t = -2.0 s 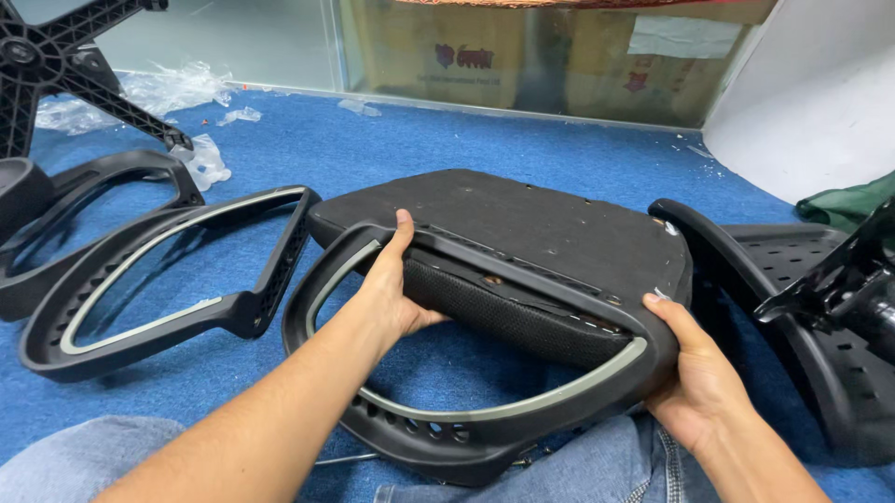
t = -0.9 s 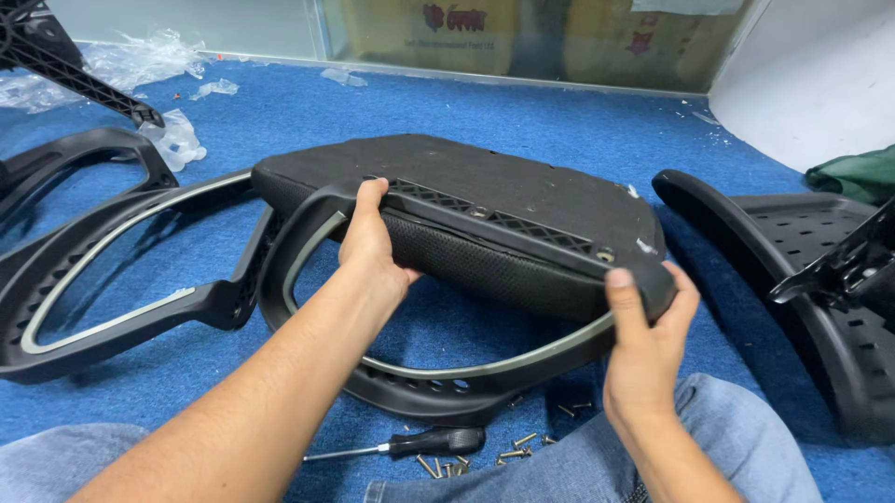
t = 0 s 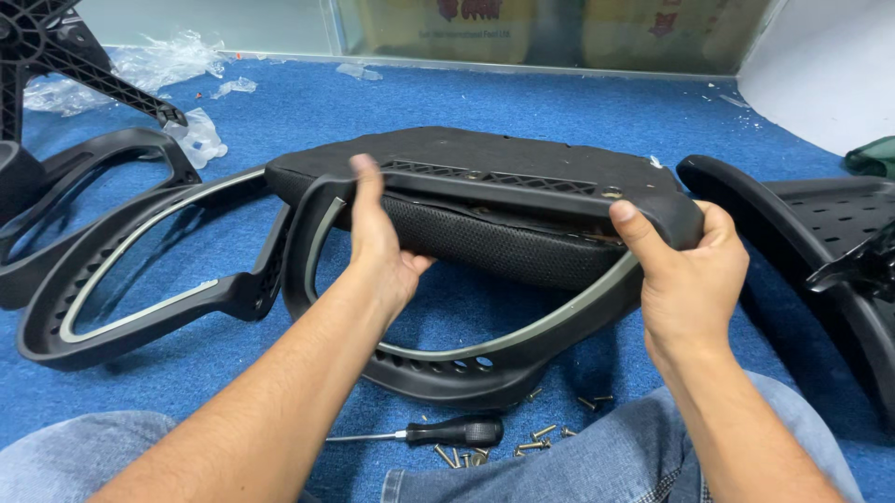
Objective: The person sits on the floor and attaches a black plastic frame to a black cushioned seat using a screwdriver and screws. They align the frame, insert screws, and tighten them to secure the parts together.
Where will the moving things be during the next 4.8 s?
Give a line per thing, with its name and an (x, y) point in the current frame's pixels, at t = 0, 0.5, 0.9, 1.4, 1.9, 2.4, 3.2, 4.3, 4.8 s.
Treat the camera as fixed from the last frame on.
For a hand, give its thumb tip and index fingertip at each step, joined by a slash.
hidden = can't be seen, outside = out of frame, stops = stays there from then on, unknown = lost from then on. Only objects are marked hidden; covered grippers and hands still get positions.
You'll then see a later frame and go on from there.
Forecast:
black cushioned seat: (468, 161) (467, 184) (464, 184) (469, 186) (480, 189) (495, 193) (496, 196) (484, 202) (481, 204)
black armrest frame with grey trim: (478, 191) (472, 221) (469, 226) (471, 230) (466, 238) (467, 245) (469, 247) (480, 260) (489, 262)
left hand: (358, 160)/(406, 189) (418, 178)/(423, 193) (418, 181)/(417, 194) (410, 174)/(423, 191) (400, 184)/(408, 203) (407, 183)/(419, 198) (408, 188)/(414, 200) (409, 200)/(411, 206) (423, 201)/(419, 207)
right hand: (622, 210)/(654, 209) (652, 257)/(659, 236) (648, 273)/(647, 258) (640, 275)/(613, 279) (644, 289)/(607, 294) (643, 304)/(618, 316) (649, 295)/(627, 304) (660, 295)/(637, 296) (659, 291)/(635, 303)

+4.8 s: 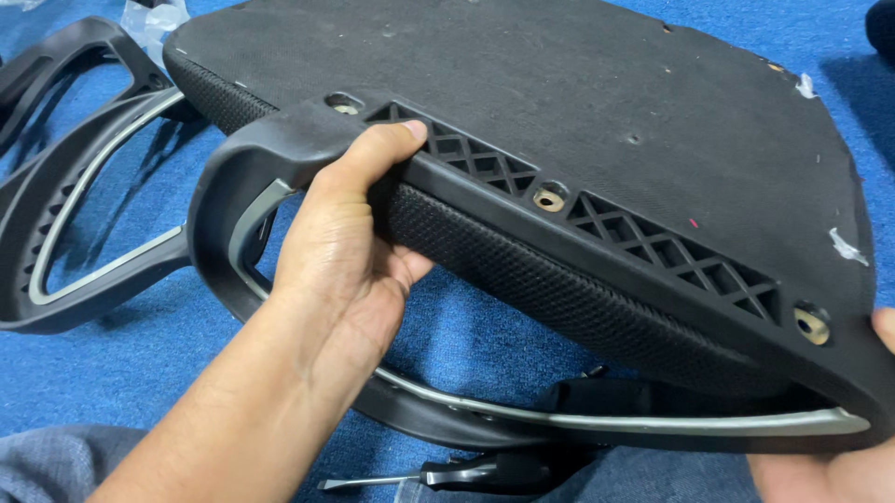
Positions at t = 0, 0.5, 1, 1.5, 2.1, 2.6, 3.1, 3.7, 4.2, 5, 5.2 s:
black cushioned seat: (531, 119) (521, 108) (477, 84) (489, 92) (341, 48) (299, 108) (377, 96) (496, 113) (518, 121) (517, 122) (512, 126)
black armrest frame with grey trim: (538, 226) (532, 229) (525, 227) (524, 219) (481, 188) (431, 237) (442, 224) (499, 244) (497, 244) (501, 248) (494, 251)
left hand: (414, 123)/(414, 128) (397, 132)/(408, 139) (396, 128)/(410, 141) (388, 110)/(409, 122) (293, 121)/(331, 147) (248, 168)/(267, 196) (413, 182)/(431, 201) (479, 187)/(492, 201) (478, 181)/(491, 209) (474, 194)/(496, 211) (476, 179)/(494, 190)
right hand: (872, 304)/(788, 291) (890, 245)/outside (622, 251)/(642, 181) (769, 331)/(623, 309) (702, 173)/(639, 164) (599, 224)/(556, 225) (674, 344)/(645, 346) (782, 389)/(819, 283) (794, 396)/(834, 302) (792, 404)/(832, 301) (783, 405)/(822, 303)

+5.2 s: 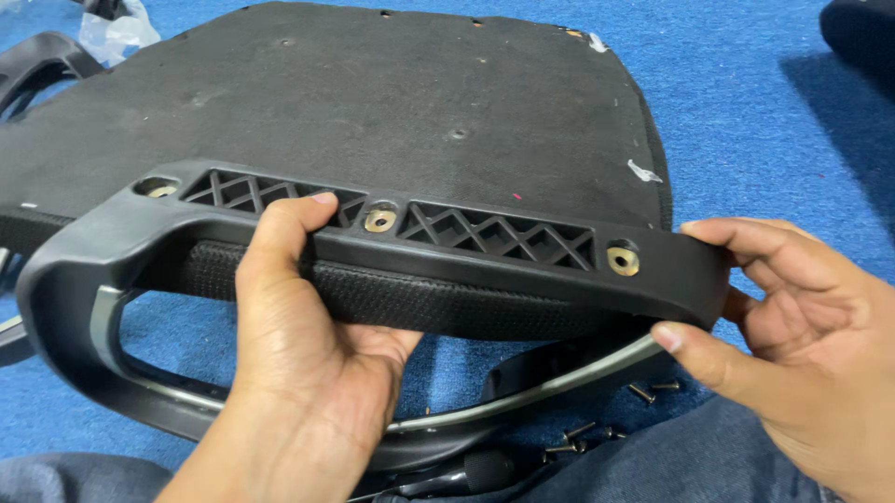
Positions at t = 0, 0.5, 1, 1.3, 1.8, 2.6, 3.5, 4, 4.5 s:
black cushioned seat: (357, 126) (364, 116) (371, 120) (367, 122) (307, 128) (342, 123) (353, 114) (349, 119) (343, 123)
black armrest frame with grey trim: (375, 251) (393, 239) (401, 244) (403, 243) (416, 247) (405, 244) (380, 249) stops
left hand: (328, 185)/(364, 191) (332, 191)/(351, 217) (345, 191)/(369, 218) (343, 195)/(376, 218) (328, 201)/(368, 220) (334, 200)/(377, 214) (322, 201)/(358, 223) (320, 200)/(361, 209) (325, 197)/(361, 213)
right hand: (670, 333)/(683, 233) (696, 326)/(723, 224) (702, 328)/(731, 232) (703, 334)/(733, 238) (708, 326)/(714, 258) (704, 340)/(726, 250) (686, 339)/(704, 239) (671, 337)/(685, 242) (664, 333)/(674, 241)

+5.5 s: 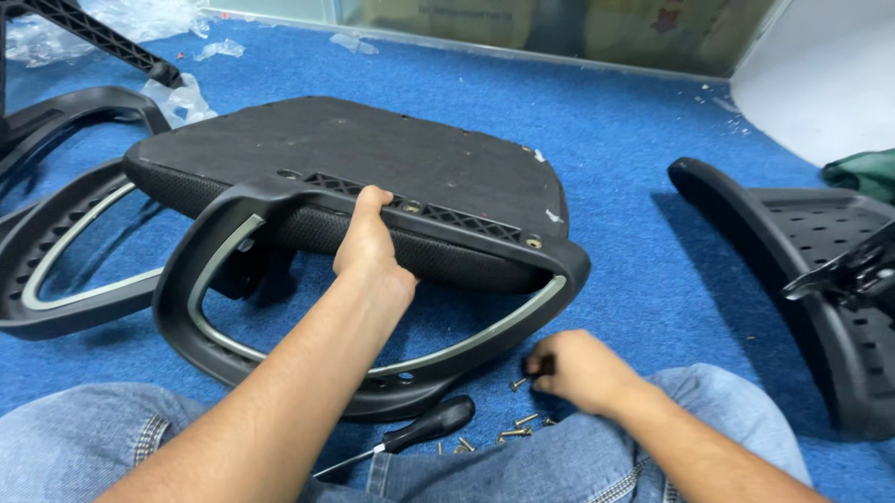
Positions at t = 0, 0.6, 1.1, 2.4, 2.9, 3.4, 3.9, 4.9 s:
black cushioned seat: (357, 165) (360, 156) (356, 155) (357, 160) (361, 161) (346, 158) (338, 156) (344, 165)
black armrest frame with grey trim: (408, 222) (415, 220) (418, 220) (408, 221) (412, 217) (414, 205) (408, 195) (413, 221)
metal screw: (520, 383) (577, 367) (545, 236) (540, 227) stops
left hand: (388, 190)/(391, 209) (391, 188)/(395, 213) (393, 190)/(397, 216) (388, 192)/(394, 220) (386, 180)/(392, 212) (372, 164)/(386, 211) (366, 162)/(392, 186) (399, 191)/(397, 209)
right hand: (542, 391)/(536, 369) (579, 347)/(575, 346) (554, 226)/(554, 219) (535, 264)/(554, 229) (539, 264)/(547, 214) (555, 250)/(556, 216) (558, 250)/(557, 218) (524, 297)/(527, 260)

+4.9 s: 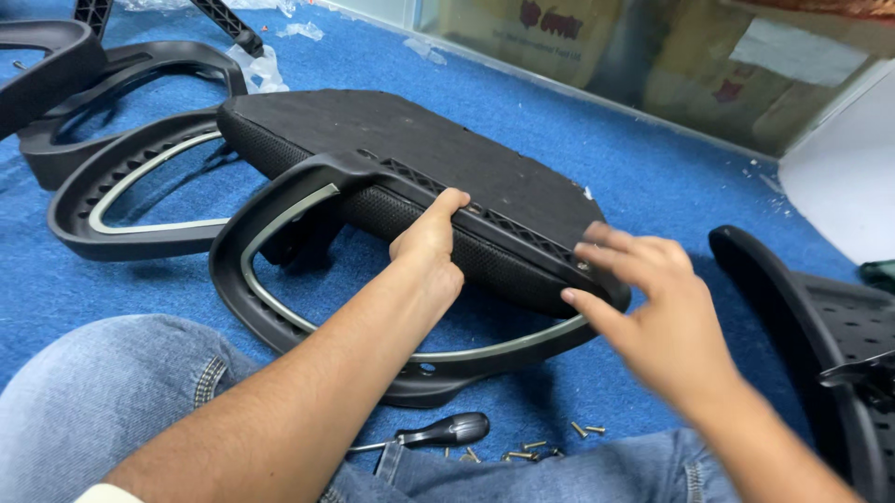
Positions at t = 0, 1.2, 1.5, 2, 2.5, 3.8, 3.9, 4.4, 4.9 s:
black cushioned seat: (420, 161) (432, 151) (432, 149) stops
black-handled screwdriver: (420, 437) (575, 293) (708, 181) (708, 150) (697, 145) (670, 155) (671, 148) (671, 157) (692, 168)
metal screw: (582, 265) (582, 265) (582, 265) (582, 265) (582, 265) (595, 257) (597, 254) (594, 262) (597, 261)
right hand: (567, 310)/(576, 278) (618, 257)/(608, 246) (783, 123)/(781, 126) (771, 76)/(770, 75) (733, 69)/(758, 57) (682, 97)/(708, 100) (685, 104)/(693, 92) (684, 108)/(712, 106) (737, 171)/(704, 141)

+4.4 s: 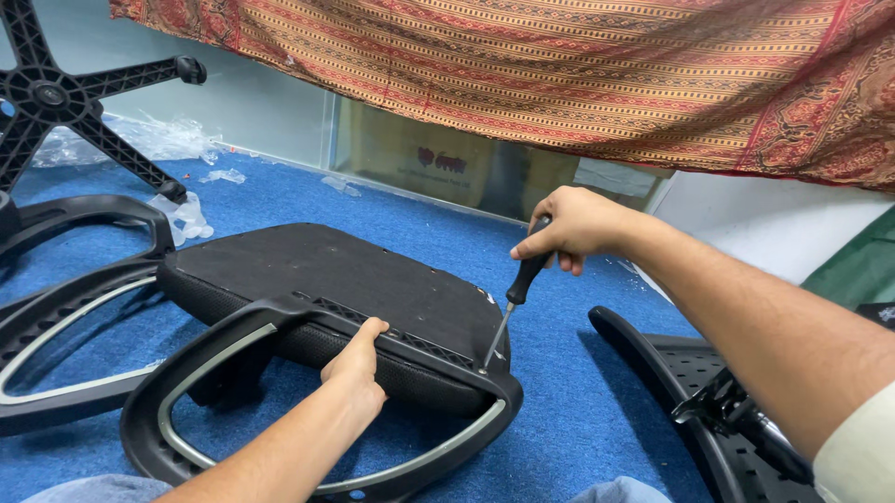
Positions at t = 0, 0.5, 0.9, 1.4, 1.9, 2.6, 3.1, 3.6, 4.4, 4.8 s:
black cushioned seat: (340, 284) (340, 285) (340, 282) (342, 282) (342, 286) (340, 284) (342, 286) (335, 291) (360, 295) (359, 294)
black-handled screwdriver: (520, 286) (533, 296) (524, 291) (520, 289) (529, 298) (527, 301) (530, 313) (510, 491) (479, 479) (479, 479)
left hand: (386, 322)/(373, 344) (386, 323)/(372, 345) (380, 322)/(369, 341) (383, 323)/(374, 342) (378, 326)/(372, 341) (376, 325)/(370, 340) (374, 320)/(365, 338) (369, 313)/(362, 330) (378, 317)/(380, 326) (376, 315)/(381, 325)
right hand: (521, 254)/(541, 249) (559, 296)/(539, 274) (529, 277)/(538, 275) (546, 280)/(524, 269) (545, 290)/(541, 279) (548, 300)/(535, 286) (543, 310)/(553, 299) (555, 495)/(529, 463) outside outside

